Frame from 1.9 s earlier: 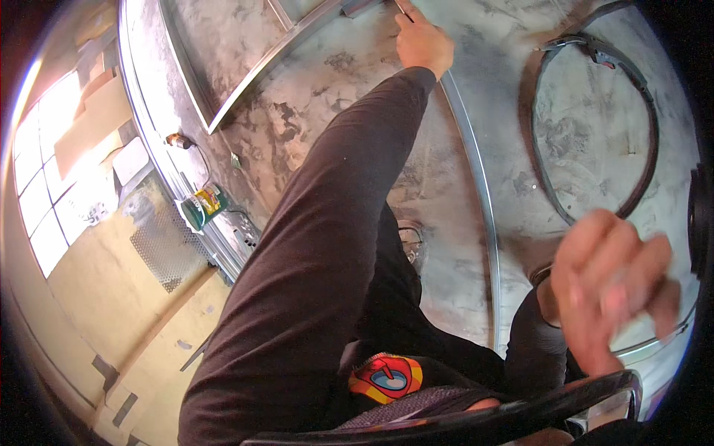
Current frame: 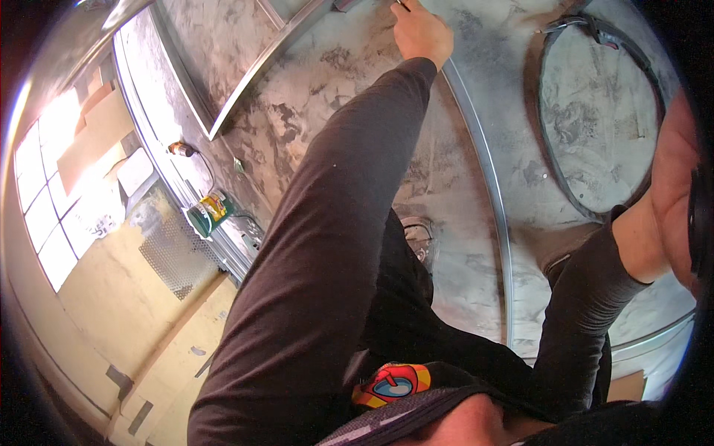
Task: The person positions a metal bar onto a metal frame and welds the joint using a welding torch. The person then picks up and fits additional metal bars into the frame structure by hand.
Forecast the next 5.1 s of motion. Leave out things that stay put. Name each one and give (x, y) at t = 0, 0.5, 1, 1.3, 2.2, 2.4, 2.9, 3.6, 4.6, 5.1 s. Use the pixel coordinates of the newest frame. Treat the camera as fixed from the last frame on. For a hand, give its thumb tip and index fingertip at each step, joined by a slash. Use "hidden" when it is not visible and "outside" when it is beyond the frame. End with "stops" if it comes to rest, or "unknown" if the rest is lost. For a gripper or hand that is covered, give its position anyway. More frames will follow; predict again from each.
long square metal bar: (492, 184) (494, 185) (493, 187) (494, 187) (494, 185) (492, 185) (496, 187) (497, 199) (499, 214) (495, 212)
left hand: (438, 20)/outside (439, 22)/outside (441, 20)/outside (438, 19)/outside (435, 15)/outside (432, 13)/outside (435, 20)/outside (431, 17)/outside (433, 15)/outside (431, 7)/outside

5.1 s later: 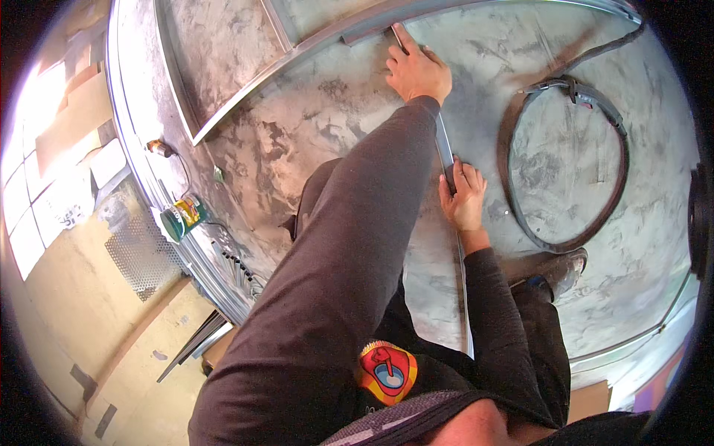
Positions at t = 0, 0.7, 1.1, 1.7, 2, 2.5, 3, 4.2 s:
long square metal bar: (460, 241) (461, 238) (463, 240) (462, 240) (463, 241) (461, 238) (460, 220) (460, 214)
left hand: (427, 52)/(393, 29) (422, 45)/(393, 19) (424, 46)/(394, 19) (426, 50)/(393, 20) (426, 51)/(393, 20) (421, 49)/(389, 25) (424, 46)/(385, 30) (454, 154)/(435, 121)
right hand: (445, 178)/(456, 158) (443, 179)/(453, 157) (446, 180)/(455, 158) (445, 181)/(454, 158) (444, 180)/(454, 158) (439, 166)/(451, 148) (435, 122)/(451, 126) (413, 71)/(413, 64)

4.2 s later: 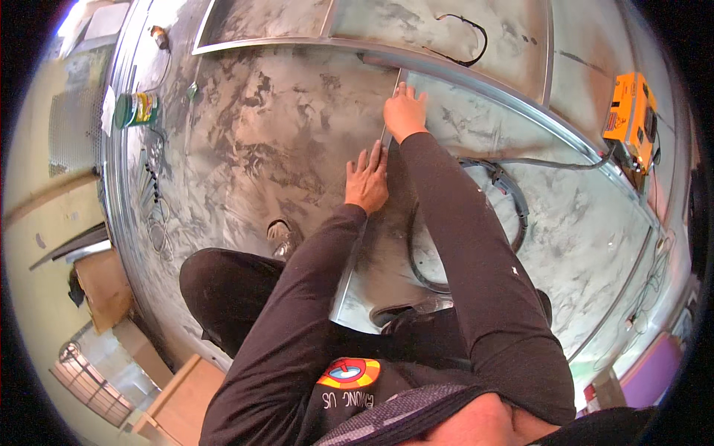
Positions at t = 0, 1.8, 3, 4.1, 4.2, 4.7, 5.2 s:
long square metal bar: (364, 223) (361, 224) (379, 193) (371, 221) (374, 217) (375, 209) (352, 214)
black safety glasses: (469, 42) (333, 399) (385, 374) hidden hidden hidden hidden
left hand: (382, 178)/(383, 147) (379, 149)/(381, 127) (377, 157)/(386, 128) (375, 153)/(383, 130) (371, 156)/(380, 128) (379, 152)/(388, 127) (365, 168)/(379, 131)
right hand: (391, 105)/(394, 101) (404, 236)/(324, 265) unknown

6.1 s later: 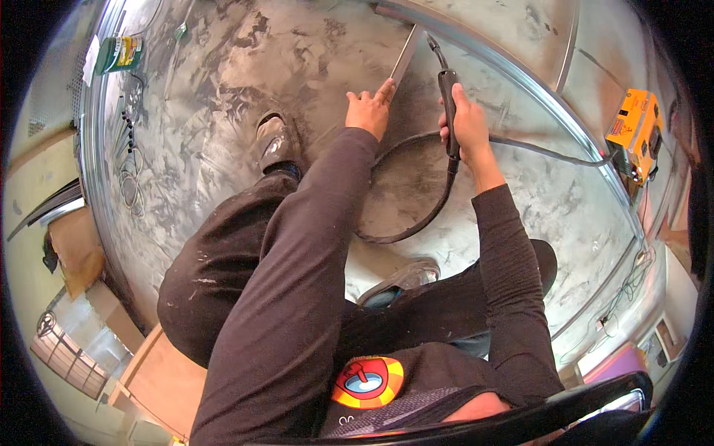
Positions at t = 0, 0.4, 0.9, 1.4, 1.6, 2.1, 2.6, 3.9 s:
black welding torch: (450, 100) (457, 93) (458, 91) stops
right hand: (459, 85)/(442, 107) (466, 75)/(448, 95) (468, 72)/(450, 94) stops

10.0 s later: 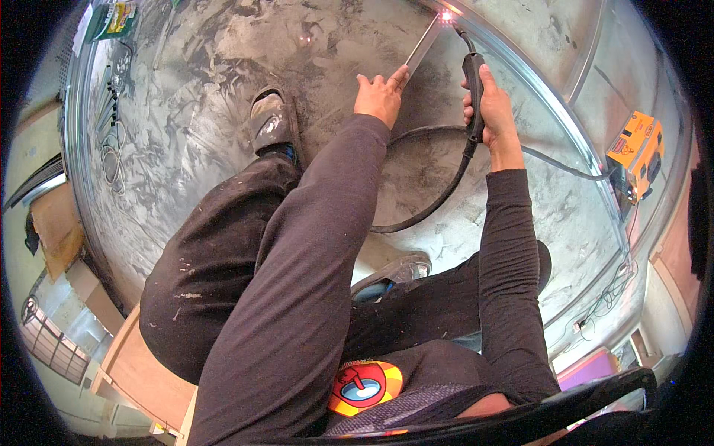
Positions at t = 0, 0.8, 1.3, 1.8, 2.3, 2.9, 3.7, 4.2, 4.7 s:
black welding torch: (474, 84) (484, 88) (500, 151) (524, 196) (565, 261) outside (201, 351) (240, 314) (256, 304)
long square metal bar: (411, 66) (413, 66) (406, 65) (324, 168) stops
left hand: (387, 93)/(406, 74) (388, 96)/(405, 75) (388, 95)/(404, 74) (377, 104)/(400, 75) (377, 98)/(388, 82) (399, 66)/(418, 73) (493, 83)/(505, 83) (334, 251)/(355, 264) (334, 250)/(346, 247)
right hand: (486, 66)/(465, 86) (494, 72)/(474, 87) (506, 140)/(487, 145) (517, 191)/(508, 184) (557, 263)/(555, 243) outside (213, 358)/(216, 355) (245, 323)/(247, 320) (256, 293)/(264, 297)

